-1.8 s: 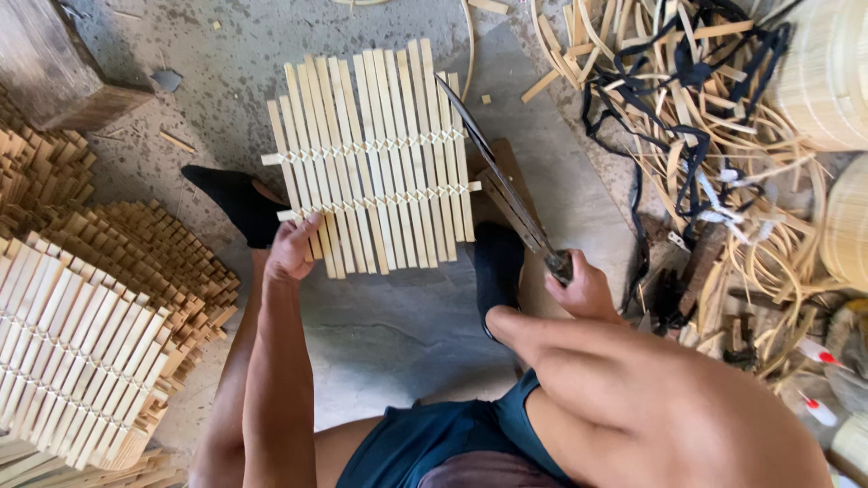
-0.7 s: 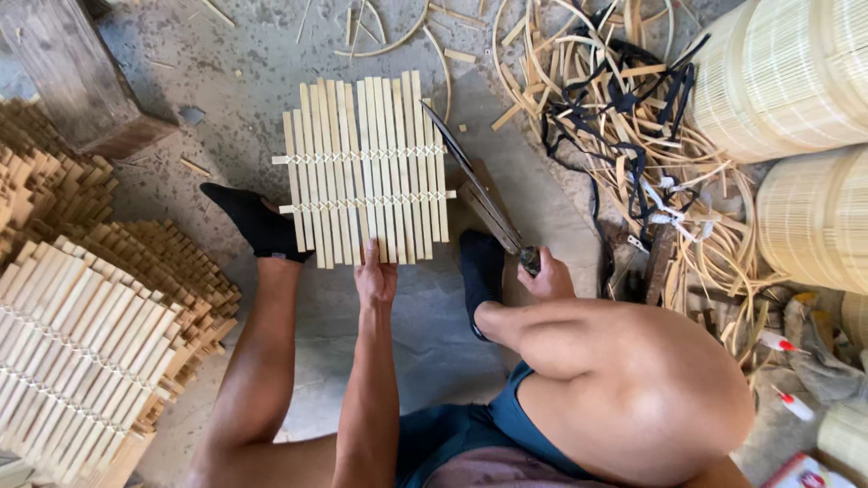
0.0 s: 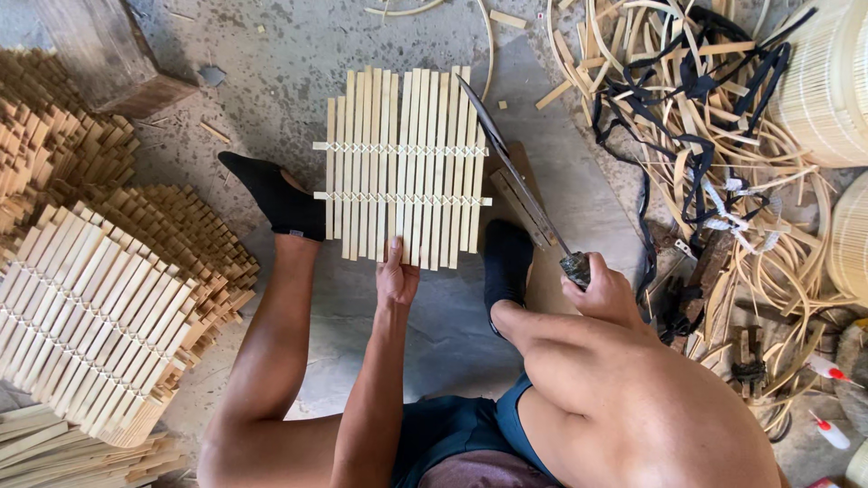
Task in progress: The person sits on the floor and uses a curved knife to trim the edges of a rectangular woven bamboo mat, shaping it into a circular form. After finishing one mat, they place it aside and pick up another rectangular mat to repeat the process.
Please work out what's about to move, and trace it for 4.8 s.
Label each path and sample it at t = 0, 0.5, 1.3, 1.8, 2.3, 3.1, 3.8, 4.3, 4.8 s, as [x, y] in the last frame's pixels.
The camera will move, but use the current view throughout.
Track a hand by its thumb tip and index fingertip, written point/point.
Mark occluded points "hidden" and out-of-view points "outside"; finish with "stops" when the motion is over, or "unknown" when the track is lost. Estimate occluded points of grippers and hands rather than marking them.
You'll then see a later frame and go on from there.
long curved cutting blade with dark handle: [519, 178] [510, 166] [505, 191] [500, 174] [495, 162] [497, 175] [521, 254] [516, 178] [514, 169]
left hand: [394, 239]/[399, 232] [394, 242]/[399, 233] [379, 240]/[385, 232] [380, 242]/[384, 234] [382, 246]/[389, 238] [373, 244]/[392, 233] [385, 228]/[391, 220] [384, 241]/[388, 230] [383, 240]/[388, 230]
right hand: [553, 412]/[571, 408] [541, 377]/[545, 376] [548, 415]/[568, 395] [545, 393]/[525, 367] [548, 374]/[540, 355] [514, 378]/[548, 339] outside/[538, 487] [556, 433]/[563, 415] [551, 406]/[553, 387]

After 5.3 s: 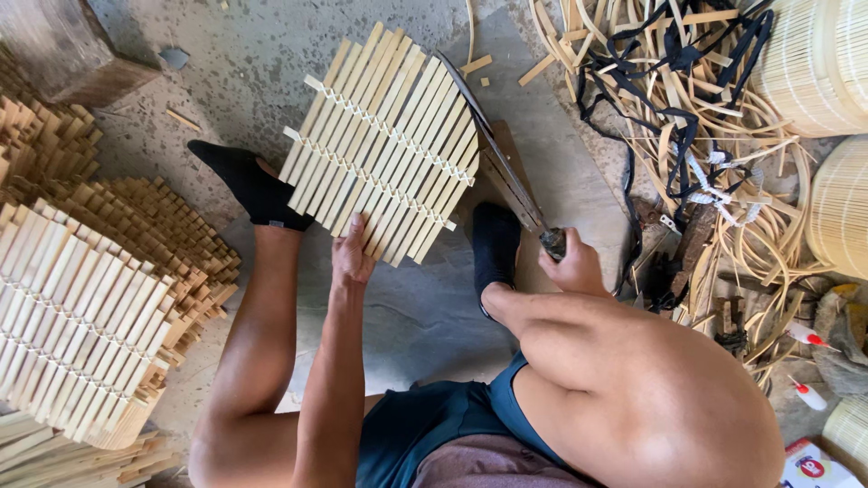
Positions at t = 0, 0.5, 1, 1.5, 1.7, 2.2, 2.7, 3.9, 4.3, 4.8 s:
woven bamboo slat mat: [382, 146] [375, 156] [368, 154] [376, 162] [376, 164] [375, 159] [374, 157] [359, 141] [355, 136] [371, 130]
long curved cutting blade with dark handle: [498, 149] [485, 179] [486, 161] [471, 149] [474, 152] [480, 152] [478, 149] [473, 146] [467, 157] [438, 174]
left hand: [355, 219]/[364, 211] [349, 223]/[358, 216] [349, 226]/[352, 216] [350, 229]/[354, 218] [349, 228]/[354, 218] [347, 227]/[350, 214] [346, 226]/[348, 213] [320, 206]/[322, 191] [305, 203]/[316, 201] [406, 207]/[419, 187]
right hand: [537, 391]/[554, 387] [522, 409]/[557, 405] [527, 371]/[548, 361] [526, 371]/[528, 359] [529, 371]/[528, 358] [518, 366]/[537, 342] [536, 359]/[537, 327] [532, 386]/[526, 335] [526, 395]/[527, 352] [499, 427]/[505, 386]

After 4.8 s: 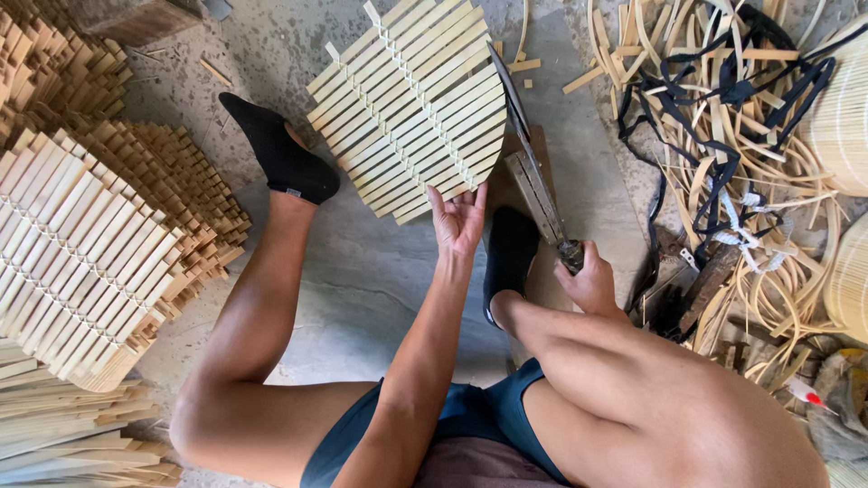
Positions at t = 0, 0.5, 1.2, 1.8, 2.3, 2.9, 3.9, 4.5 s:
woven bamboo slat mat: [408, 106] [406, 124] [405, 125] [405, 101] [412, 116] [415, 128] [413, 130] [405, 110]
long curved cutting blade with dark handle: [530, 152] [530, 133] [532, 133] [551, 147] [557, 207] [561, 166] [550, 143] [553, 158]
left hand: [430, 191]/[446, 173] [431, 197]/[439, 178] [427, 196]/[437, 176] [418, 187]/[424, 175] [423, 176]/[430, 166] [421, 196]/[422, 184] [421, 200]/[421, 186] [404, 191]/[408, 178]
right hand: [564, 424]/[568, 382] [598, 380]/[593, 357] [571, 384]/[548, 327] [582, 433]/[582, 383] [553, 478]/[562, 451] [565, 407]/[576, 388] [565, 384]/[580, 375] [570, 432]/[588, 423]

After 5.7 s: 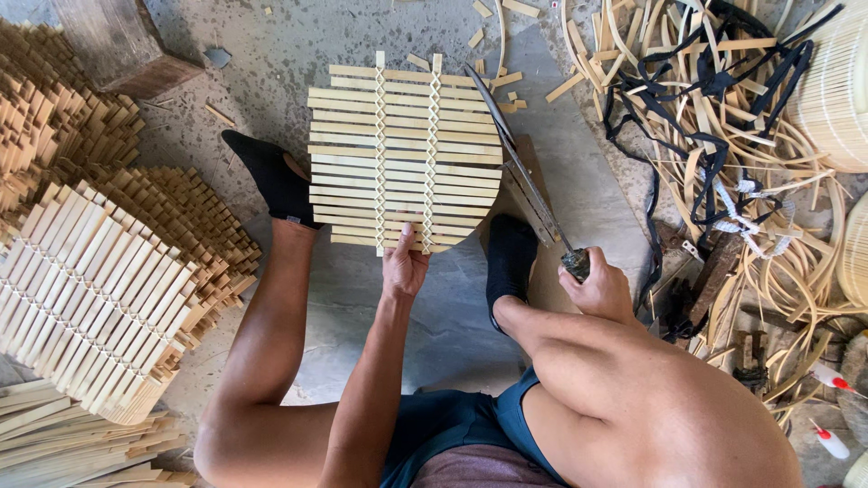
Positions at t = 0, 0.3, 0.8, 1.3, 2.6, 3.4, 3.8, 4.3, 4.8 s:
woven bamboo slat mat: [404, 157] [403, 149] [391, 134] [399, 143] [394, 142] [405, 150] [401, 145] [397, 142] [394, 156]
long curved cutting blade with dark handle: [519, 167] [524, 166] [527, 173] [524, 189] [526, 199] [516, 174] [512, 166] [512, 168] [532, 179]
left hand: [407, 227]/[409, 214] [401, 222]/[405, 210] [386, 210]/[386, 192] [390, 208]/[395, 197] [374, 206]/[380, 197] [379, 213]/[385, 202] [374, 211]/[380, 200] [369, 225]/[378, 205] [361, 221]/[365, 208]
right hand: [543, 391]/[577, 394] [560, 398]/[585, 401] [572, 425]/[597, 427] [557, 443]/[580, 441] [563, 461]/[577, 455] [547, 422]/[579, 423] [545, 405]/[561, 390] [544, 393]/[553, 362] [536, 417]/[562, 373]

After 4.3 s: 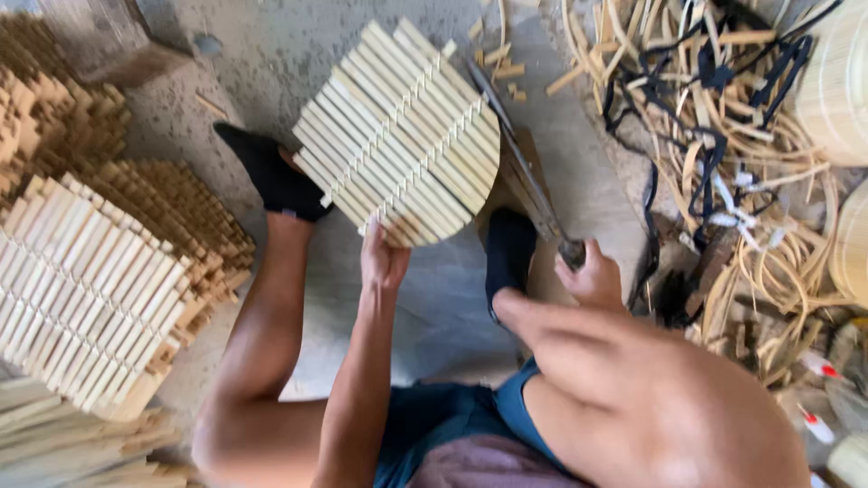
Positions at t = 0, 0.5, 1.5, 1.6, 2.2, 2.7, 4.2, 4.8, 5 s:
woven bamboo slat mat: [396, 136] [393, 150] [400, 148] [400, 149] [394, 149] [414, 150] [411, 150] [413, 150] [407, 141]
long curved cutting blade with dark handle: [519, 159] [540, 170] [545, 159] [544, 161] [540, 171] [565, 198] [544, 196] [547, 176] [545, 175]
left hand: [368, 219]/[378, 200] [360, 216]/[364, 203] [361, 210]/[365, 198] [361, 210]/[365, 199] [348, 208]/[359, 199] [379, 213]/[376, 196] [368, 203]/[367, 188] [369, 205]/[370, 191] [363, 196]/[364, 181]
right hand: [555, 384]/[563, 353] [546, 408]/[571, 364] [578, 390]/[600, 391] [582, 394]/[603, 394] [587, 420]/[604, 408] [587, 452]/[613, 443] [566, 466]/[578, 446] [568, 420]/[579, 402] [563, 408]/[579, 400]

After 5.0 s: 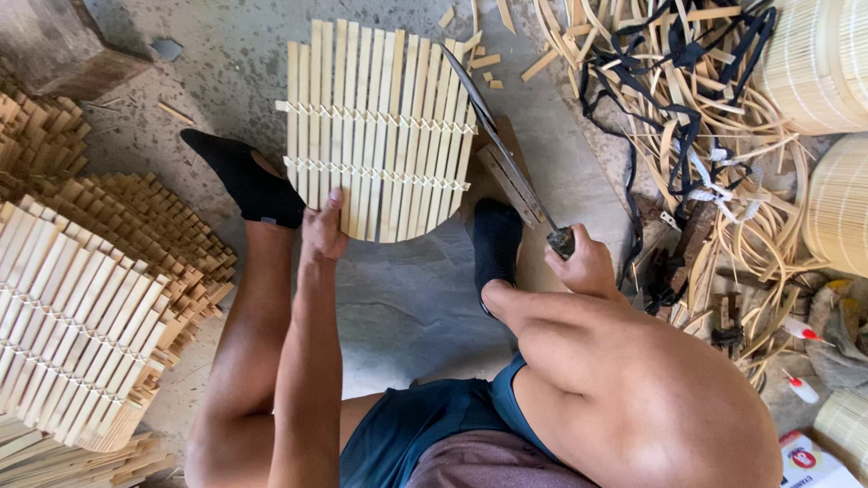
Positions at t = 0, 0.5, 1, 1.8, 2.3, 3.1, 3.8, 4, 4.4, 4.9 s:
woven bamboo slat mat: [377, 130] [359, 111] [371, 123] [371, 113] [371, 117] [390, 143] [379, 131] [365, 99] [377, 123] [375, 135]
long curved cutting blade with dark handle: [500, 146] [518, 198] [516, 209] [502, 140] [517, 210] [497, 203] [490, 165] [488, 153] [487, 182] [495, 162]
left hand: [338, 190]/[338, 175] [262, 182]/[297, 152] [361, 199]/[368, 187] [363, 197]/[368, 184] [357, 197]/[362, 185] [370, 213]/[370, 200] [355, 205]/[356, 191] [334, 190]/[344, 181] [361, 222]/[378, 201] [372, 214]/[371, 201]
right hand: [535, 380]/[550, 371] [535, 444]/[556, 445] [531, 456]/[553, 454] [542, 408]/[570, 414] outside [500, 455]/[534, 460] [523, 419]/[559, 430] [526, 443]/[566, 455] [525, 456]/[569, 468] [519, 420]/[562, 395]

